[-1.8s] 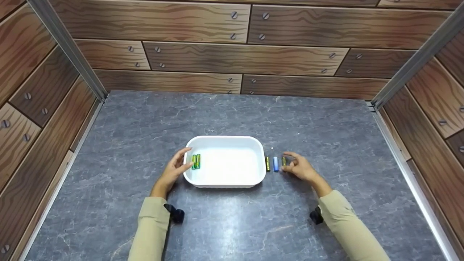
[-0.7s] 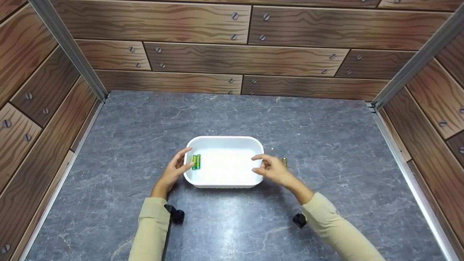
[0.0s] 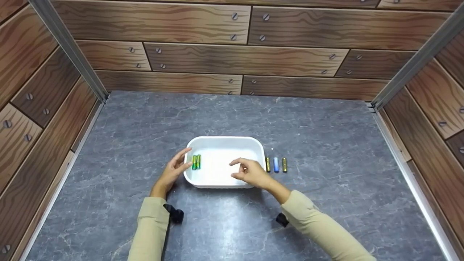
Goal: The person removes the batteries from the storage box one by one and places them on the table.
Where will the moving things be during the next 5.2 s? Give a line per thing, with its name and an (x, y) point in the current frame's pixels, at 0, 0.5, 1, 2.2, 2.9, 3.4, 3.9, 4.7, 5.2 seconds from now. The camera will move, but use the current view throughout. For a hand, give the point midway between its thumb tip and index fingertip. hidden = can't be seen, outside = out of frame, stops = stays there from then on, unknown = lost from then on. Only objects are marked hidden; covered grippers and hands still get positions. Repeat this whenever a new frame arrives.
green and yellow battery: (199, 162) (199, 162) (199, 162) (199, 162) (199, 162) (199, 163) (204, 163) (210, 161) (216, 161)
right hand: (237, 173) (225, 172) (216, 168) (208, 165) (207, 165) (207, 166) (211, 168) (217, 165) (222, 166)

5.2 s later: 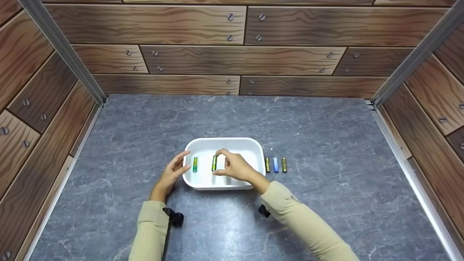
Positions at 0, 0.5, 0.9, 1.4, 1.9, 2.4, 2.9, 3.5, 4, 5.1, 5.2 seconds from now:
green and yellow battery: (215, 163) (227, 161) (239, 159) (251, 158) (264, 156) (274, 156) (282, 159) (288, 163) (292, 164) stops
right hand: (221, 167) (233, 165) (244, 163) (257, 162) (269, 160) (278, 160) (286, 163) (293, 166) (297, 168) (295, 164) (292, 163)

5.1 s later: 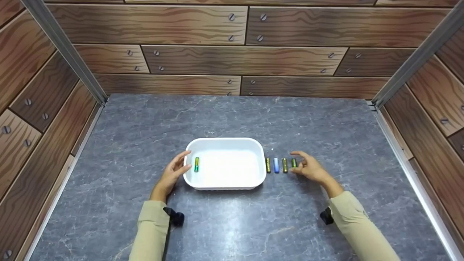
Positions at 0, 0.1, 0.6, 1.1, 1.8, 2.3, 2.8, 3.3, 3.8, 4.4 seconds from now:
right hand: (296, 164) (293, 163) (272, 164) (255, 166) (235, 172) (222, 173) (214, 172) (207, 169) stops

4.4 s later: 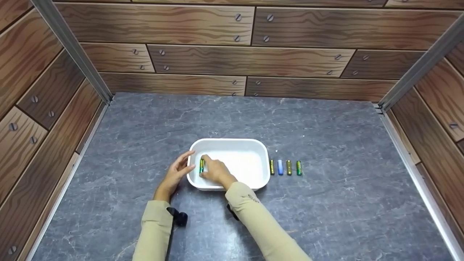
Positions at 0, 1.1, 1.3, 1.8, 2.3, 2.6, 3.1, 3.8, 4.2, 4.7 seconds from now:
green and yellow battery: (202, 166) (202, 165) (203, 165) (209, 164) (216, 165) (223, 164) (234, 162) (247, 162) (256, 163) (268, 162)
right hand: (209, 169) (208, 169) (210, 168) (215, 167) (222, 167) (229, 167) (239, 165) (252, 166) (260, 167) (273, 166)

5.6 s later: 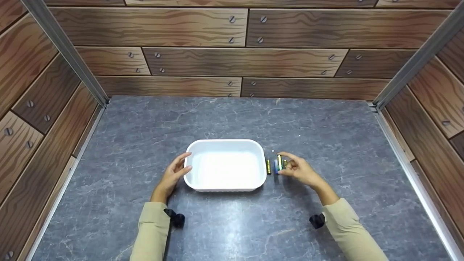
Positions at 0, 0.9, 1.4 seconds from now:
green and yellow battery: (280, 162) (293, 164) (299, 166)
right hand: (284, 166) (297, 168) (303, 169)

